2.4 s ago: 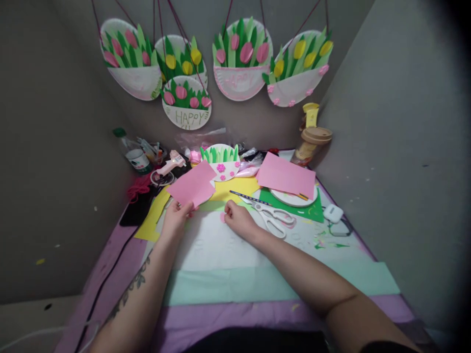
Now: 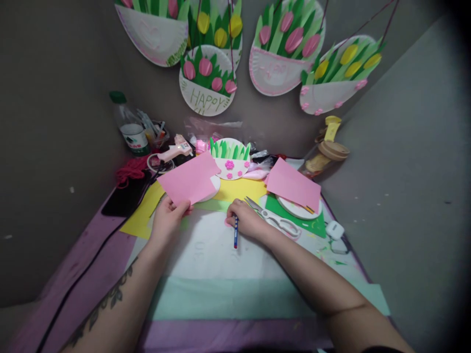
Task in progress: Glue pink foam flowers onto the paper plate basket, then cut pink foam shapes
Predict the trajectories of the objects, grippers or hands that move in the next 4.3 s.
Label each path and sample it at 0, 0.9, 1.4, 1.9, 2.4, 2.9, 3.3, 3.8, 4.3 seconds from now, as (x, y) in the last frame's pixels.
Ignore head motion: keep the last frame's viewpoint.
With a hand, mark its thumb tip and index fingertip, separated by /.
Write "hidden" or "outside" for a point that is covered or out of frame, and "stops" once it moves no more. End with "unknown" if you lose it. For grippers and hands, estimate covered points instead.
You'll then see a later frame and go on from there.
small pink sheet with notched corner: (190, 180) (219, 207) (221, 214) stops
blue pencil: (236, 231) (281, 211) (267, 226) (263, 229) (261, 229) (261, 229) (262, 230) (266, 227) (262, 228)
small pink petal cutout: (227, 222) (233, 202) (235, 193) stops
left hand: (191, 201)/(186, 196) (212, 221)/(208, 214) (216, 232)/(222, 230) stops
right hand: (229, 220)/(228, 220) (278, 198)/(247, 205) (240, 219)/(245, 219) (237, 223)/(241, 224) (237, 223)/(241, 226) (236, 226)/(240, 228) (239, 231)/(242, 232) (243, 230)/(246, 231) (237, 222)/(240, 225)

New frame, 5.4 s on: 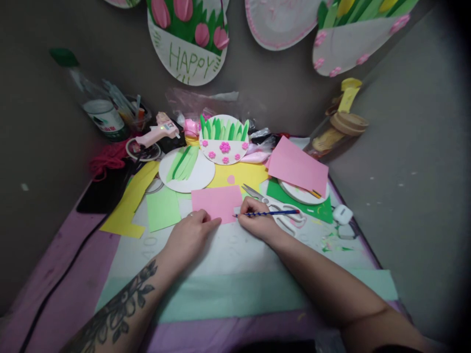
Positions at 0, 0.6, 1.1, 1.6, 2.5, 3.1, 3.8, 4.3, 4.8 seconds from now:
blue pencil: (267, 214) (267, 212) (261, 214) (260, 215) (265, 213) (260, 214) (266, 214) (266, 212) (266, 224)
left hand: (210, 228)/(220, 223) (210, 228)/(220, 223) (210, 227)/(220, 222) (210, 228)/(220, 223) (210, 228)/(219, 223) (210, 228)/(220, 223) (210, 227)/(220, 222) (209, 227)/(220, 222) (194, 210)/(191, 199)
right hand: (241, 216)/(246, 217) (242, 220)/(246, 221) (234, 213)/(239, 214) (233, 213)/(238, 215) (240, 221)/(243, 221) (234, 213)/(237, 215) (240, 214)/(245, 216) (241, 219)/(247, 219) (239, 208)/(235, 207)

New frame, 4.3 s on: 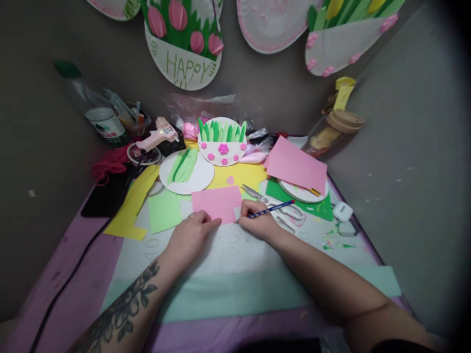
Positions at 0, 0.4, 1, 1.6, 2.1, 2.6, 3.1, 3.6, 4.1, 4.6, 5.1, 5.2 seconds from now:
small pink sheet with notched corner: (216, 206) (215, 208) (217, 208) (167, 172) (169, 174) (176, 174) (197, 185) stops
blue pencil: (266, 211) (266, 224) (253, 257) (235, 255) stops
white-handled scissors: (274, 209) (274, 209) (274, 209) (266, 202) (270, 207) (257, 211) (247, 223) stops
left hand: (210, 228)/(221, 223) (194, 212)/(192, 201) (204, 217)/(202, 204) (173, 198)/(166, 185) (175, 196)/(166, 185) (182, 204)/(171, 188) (201, 222)/(190, 200) (204, 224)/(193, 201) (204, 224)/(193, 201) (196, 221)/(188, 199) (190, 218)/(181, 197) (189, 217)/(179, 197)
right hand: (241, 219)/(247, 219) (239, 208)/(235, 207) (237, 231)/(227, 228) (277, 215)/(275, 213) (284, 220)/(287, 216) (261, 240)/(255, 223) (248, 252)/(239, 233) (254, 251)/(239, 232) (255, 250)/(240, 232) (251, 251)/(248, 237) (245, 248)/(242, 234) (245, 249)/(244, 235)

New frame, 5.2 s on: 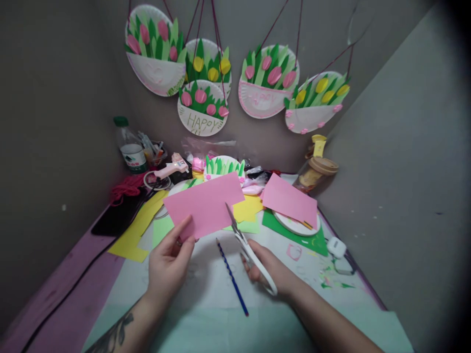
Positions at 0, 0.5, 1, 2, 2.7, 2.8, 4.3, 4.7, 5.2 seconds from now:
small pink sheet with notched corner: (205, 208) (205, 208) (205, 208) (207, 209) (205, 226) (203, 227) (217, 215) (219, 216) (219, 218)
white-handled scissors: (247, 248) (248, 250) (247, 251) (246, 255) (244, 271) (243, 271) (239, 265) stops
left hand: (194, 236)/(187, 218) (190, 235)/(180, 216) (183, 230)/(172, 211) (176, 223)/(164, 207) (173, 219)/(160, 201) (173, 219)/(161, 199) (201, 231)/(199, 244) (201, 231)/(199, 241) (203, 232)/(201, 245)
right hand: (242, 274)/(242, 262) (243, 275)/(245, 264) (243, 278)/(250, 267) (245, 284)/(253, 271) (253, 300)/(255, 282) (252, 299)/(254, 282) (241, 292)/(245, 278) (243, 292)/(246, 278) (245, 295)/(246, 278)

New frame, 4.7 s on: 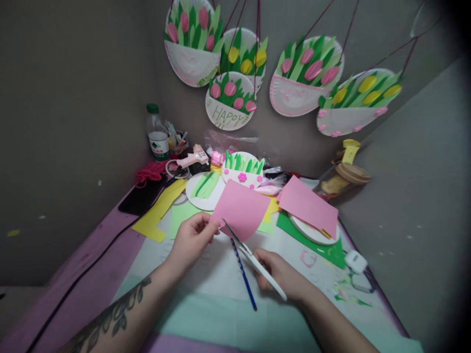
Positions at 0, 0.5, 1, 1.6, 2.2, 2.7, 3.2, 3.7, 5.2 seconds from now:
small pink sheet with notched corner: (240, 209) (239, 211) (240, 215) (242, 219) (242, 226) (243, 229) (242, 231) (240, 247) (240, 247)
white-handled scissors: (253, 259) (253, 260) (253, 260) (253, 261) (254, 260) (255, 262) (256, 259) (267, 246) (294, 229)
small pink petal cutout: hidden hidden hidden hidden (218, 229) (217, 234) (219, 230) (218, 226) (247, 225)
left hand: (221, 220)/(218, 230) (224, 222)/(220, 234) (223, 224)/(218, 235) (224, 228)/(217, 238) (223, 234)/(217, 243) (221, 240)/(213, 248) (221, 234)/(214, 244) (222, 227)/(215, 238) (246, 224)/(243, 223)
right hand: (255, 286)/(259, 273) (257, 289)/(258, 273) (255, 288)/(260, 272) (257, 288)/(260, 271) (257, 289)/(261, 271) (259, 292)/(263, 271) (259, 286)/(264, 269) (266, 269)/(265, 256) (251, 226)/(252, 225)

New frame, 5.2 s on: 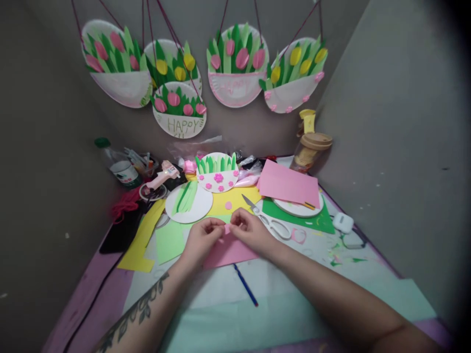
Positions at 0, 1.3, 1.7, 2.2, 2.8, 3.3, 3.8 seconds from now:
small pink petal cutout: (227, 228) (228, 227) (227, 227) (228, 230) (228, 226) (228, 226) (230, 219)
left hand: (226, 227)/(225, 227) (225, 230)/(225, 232) (226, 228)/(224, 231) (226, 230)/(223, 234) (223, 225)/(207, 227) (225, 226)/(209, 227) (229, 227)/(223, 222)
right hand: (231, 228)/(232, 227) (230, 228)/(233, 227) (230, 228)/(233, 229) (230, 229)/(235, 232) (234, 222)/(246, 218) (230, 226)/(234, 233) (234, 220)/(237, 225)

